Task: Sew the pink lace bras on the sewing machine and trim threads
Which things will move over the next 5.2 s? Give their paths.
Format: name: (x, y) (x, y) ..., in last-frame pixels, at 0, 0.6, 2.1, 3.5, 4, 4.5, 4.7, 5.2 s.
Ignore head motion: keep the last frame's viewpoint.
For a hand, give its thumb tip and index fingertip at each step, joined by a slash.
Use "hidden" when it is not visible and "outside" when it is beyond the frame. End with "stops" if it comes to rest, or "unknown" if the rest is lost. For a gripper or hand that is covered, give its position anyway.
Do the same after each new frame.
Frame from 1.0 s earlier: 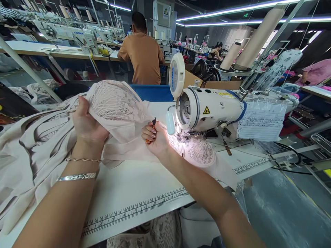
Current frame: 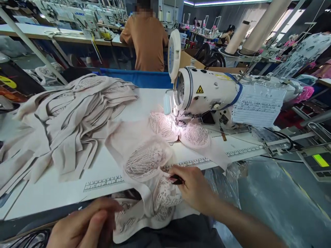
pink lace bra: (150, 176) outside (175, 222) (171, 210) (173, 225) (174, 220) (176, 218) (177, 214)
black thread snips: (176, 180) (204, 219) (200, 225) (211, 195) (219, 207) (204, 214) (203, 215) (205, 203)
right hand: (174, 180)/(164, 182) (193, 240)/(199, 239) (183, 218)/(179, 225) (197, 190)/(198, 189) (203, 215)/(209, 218) (186, 225)/(189, 211) (189, 227)/(190, 216) (189, 203)/(197, 206)

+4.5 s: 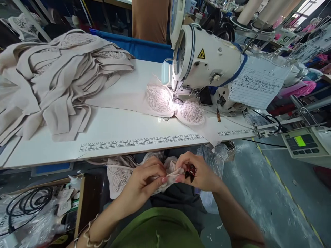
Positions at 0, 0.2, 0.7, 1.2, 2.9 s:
pink lace bra: (163, 176) (164, 175) (166, 171) (160, 172) (163, 184)
black thread snips: (190, 173) (188, 174) (192, 164) (188, 171) (227, 207)
left hand: (166, 174)/(165, 185) (166, 172)/(166, 183) (166, 172)/(165, 182) (172, 170)/(172, 173) unknown
right hand: (173, 180)/(177, 171) (175, 181)/(177, 175) (178, 163)/(184, 167) (173, 170)/(177, 166) outside/(215, 210)

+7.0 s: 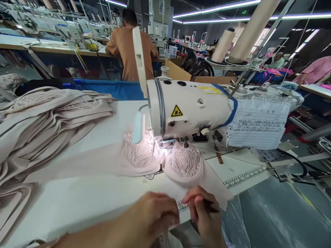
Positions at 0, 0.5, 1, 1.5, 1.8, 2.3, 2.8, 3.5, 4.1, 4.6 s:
pink lace bra: (162, 157) (162, 157) (159, 155) (158, 154) (157, 153) (159, 156) (157, 155) (156, 154) (154, 154) (151, 150)
black thread snips: (209, 207) (187, 144) (180, 157) (175, 160) (175, 161) (180, 151) (175, 161) (171, 162) (176, 166) (172, 166)
left hand: (180, 230)/(184, 230) (147, 170)/(154, 172) (146, 164)/(159, 160) (147, 155)/(156, 155) (145, 150)/(156, 153) (162, 170)/(158, 158) (149, 162)/(159, 154) (147, 157)/(158, 157) (156, 165)/(164, 161) (152, 159)/(159, 161)
right hand: (196, 195)/(182, 206) (176, 144)/(177, 140) (183, 152)/(166, 149) (182, 158)/(164, 151) (178, 159)/(169, 156) (176, 152)/(175, 150) (179, 156)/(162, 151) (177, 158)/(163, 153) (174, 156)/(167, 161) (172, 156)/(160, 157)

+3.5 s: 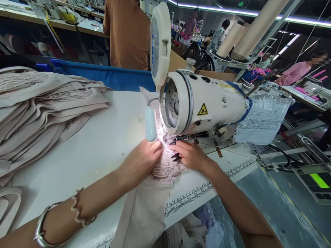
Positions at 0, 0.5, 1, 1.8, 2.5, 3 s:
pink lace bra: (163, 150) (162, 150) (159, 146) (155, 145) (153, 145) (152, 143)
black thread snips: (176, 157) (182, 160) (180, 161) (182, 163) (181, 162) (179, 162)
left hand: (155, 153)/(165, 152) (165, 161)/(171, 157) (160, 155)/(166, 156) (157, 160)/(158, 169) (157, 154)/(164, 154) (157, 154)/(162, 156)
right hand: (182, 153)/(167, 148) (180, 151)/(173, 156) (178, 151)/(167, 152) (176, 153)/(169, 155) (176, 152)/(167, 152) (179, 150)/(167, 152)

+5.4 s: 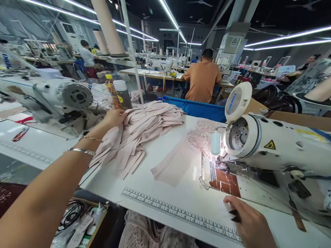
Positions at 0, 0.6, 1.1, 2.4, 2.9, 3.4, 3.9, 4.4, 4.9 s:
pink lace bra: hidden (135, 100) (176, 207) (194, 209) (192, 207) (199, 212) (224, 213) stops
black thread snips: (235, 216) (236, 213) hidden (198, 206) (195, 212) (213, 217) (229, 181) (231, 177) (234, 178)
right hand: (242, 217)/(226, 204) (239, 212)/(226, 203) outside (198, 201)/(196, 203) (191, 213)/(197, 220) (218, 221)/(216, 227) (228, 182)/(226, 177) (226, 176)/(223, 175) (227, 174)/(226, 174)

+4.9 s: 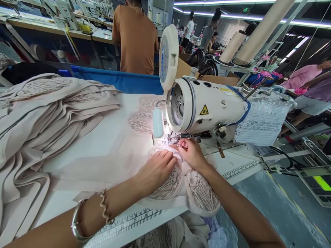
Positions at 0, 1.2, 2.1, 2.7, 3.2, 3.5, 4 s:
pink lace bra: (182, 182) (183, 185) (181, 184) (183, 184) (181, 183) (177, 178) (173, 182)
black thread snips: (184, 147) (176, 153) (173, 159) (173, 158) (177, 157) (173, 154) (184, 175)
left hand: (171, 163)/(173, 160) (174, 167)/(171, 151) (173, 167)/(172, 149) (173, 165)/(170, 148) (162, 164)/(173, 160) (159, 153)/(172, 157) (169, 167)/(171, 163)
right hand: (178, 147)/(178, 146) (177, 152)/(177, 153) (177, 154)/(169, 146) (177, 153)/(169, 146) (179, 151)/(171, 148) (177, 148)/(170, 149) (182, 167)/(184, 173)

